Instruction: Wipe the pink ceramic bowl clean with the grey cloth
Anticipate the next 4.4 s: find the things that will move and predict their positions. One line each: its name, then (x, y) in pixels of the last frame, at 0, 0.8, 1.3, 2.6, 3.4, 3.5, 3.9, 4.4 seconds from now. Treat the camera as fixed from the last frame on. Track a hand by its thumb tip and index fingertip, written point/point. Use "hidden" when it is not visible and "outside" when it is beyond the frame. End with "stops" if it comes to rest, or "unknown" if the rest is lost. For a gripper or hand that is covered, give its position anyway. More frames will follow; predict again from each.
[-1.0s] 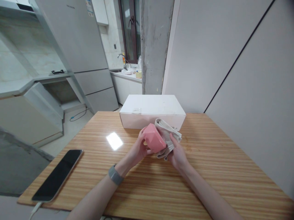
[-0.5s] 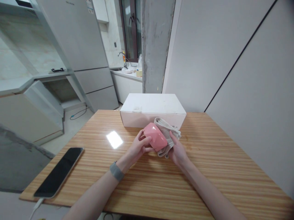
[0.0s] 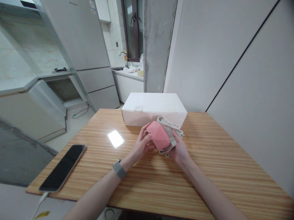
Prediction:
left hand: (154, 137)/(151, 124) (158, 145)/(152, 125) (152, 136)/(149, 123) (154, 137)/(152, 128) (150, 133)/(153, 131) (150, 133)/(152, 131) (151, 133)/(149, 125) (148, 131)/(157, 133)

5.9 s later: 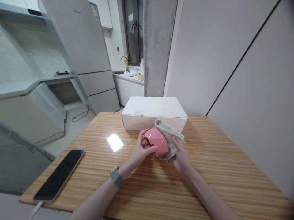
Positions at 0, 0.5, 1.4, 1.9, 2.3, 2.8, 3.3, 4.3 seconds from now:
left hand: (159, 147)/(150, 130) (157, 146)/(147, 130) (153, 140)/(153, 132) (162, 151)/(149, 130) (157, 144)/(147, 131) (162, 150)/(145, 128) (150, 138)/(156, 137) (158, 144)/(147, 129)
right hand: (171, 135)/(164, 134) (177, 132)/(171, 130) (169, 138)/(162, 134) (170, 135)/(161, 134) (170, 136)/(162, 135) (173, 135)/(162, 134) (166, 140)/(159, 137) unknown

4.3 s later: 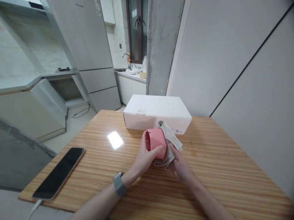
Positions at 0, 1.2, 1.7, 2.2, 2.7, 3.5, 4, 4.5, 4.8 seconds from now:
pink ceramic bowl: (156, 143) (142, 131) (163, 140) (202, 147) (206, 150) (202, 150) stops
grey cloth: hidden (197, 173) (217, 193) (219, 192) (223, 196) stops
left hand: (161, 146)/(150, 129) (150, 136)/(133, 121) (170, 150)/(157, 125) (217, 159)/(199, 132) (222, 162)/(202, 134) (156, 173)/(149, 186) (155, 179)/(148, 192) stops

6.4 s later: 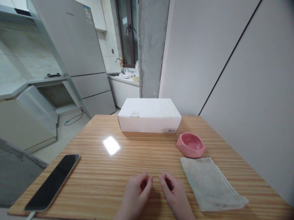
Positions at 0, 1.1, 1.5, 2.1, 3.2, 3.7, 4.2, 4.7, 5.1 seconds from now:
pink ceramic bowl: (191, 145) (194, 146) (193, 146) (124, 137) (119, 140) stops
grey cloth: (211, 185) (211, 185) (211, 185) (211, 185) (211, 185) (188, 179) (114, 173) (107, 174) (107, 174)
left hand: (151, 177)/(146, 190) (204, 164)/(182, 131) (204, 155)/(190, 138) (130, 142)/(120, 130) (189, 176)/(190, 166) (174, 180)/(178, 165) (103, 172)/(105, 161) (142, 169)/(146, 172) (157, 176)/(157, 190)
right hand: (159, 175)/(162, 187) (160, 177)/(161, 194) (161, 178)/(164, 194) (159, 178)/(166, 194) outside unknown

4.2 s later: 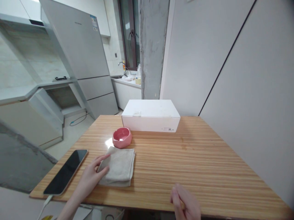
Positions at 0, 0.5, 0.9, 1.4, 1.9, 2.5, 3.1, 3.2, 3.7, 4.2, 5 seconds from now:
left hand: (109, 165)/(110, 156) (143, 161)/(146, 165) (157, 169)/(157, 181) stops
right hand: (174, 190)/(174, 206) (167, 165)/(167, 173) (162, 169)/(163, 178) stops

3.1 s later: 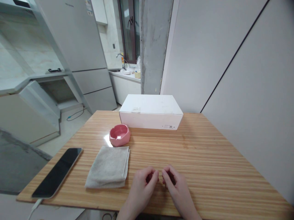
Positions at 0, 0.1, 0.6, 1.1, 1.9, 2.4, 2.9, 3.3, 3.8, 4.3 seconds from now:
pink ceramic bowl: (120, 135) (120, 135) (120, 135) (120, 135) (120, 135) (120, 135) (120, 135) (128, 133) (155, 136) hidden
left hand: (158, 171)/(157, 184) (158, 171)/(157, 184) (158, 171)/(157, 185) (158, 171)/(157, 184) (158, 171)/(158, 184) (160, 173)/(161, 184) (127, 136)/(112, 122) (133, 135)/(124, 126) (162, 140)/(152, 127) unknown

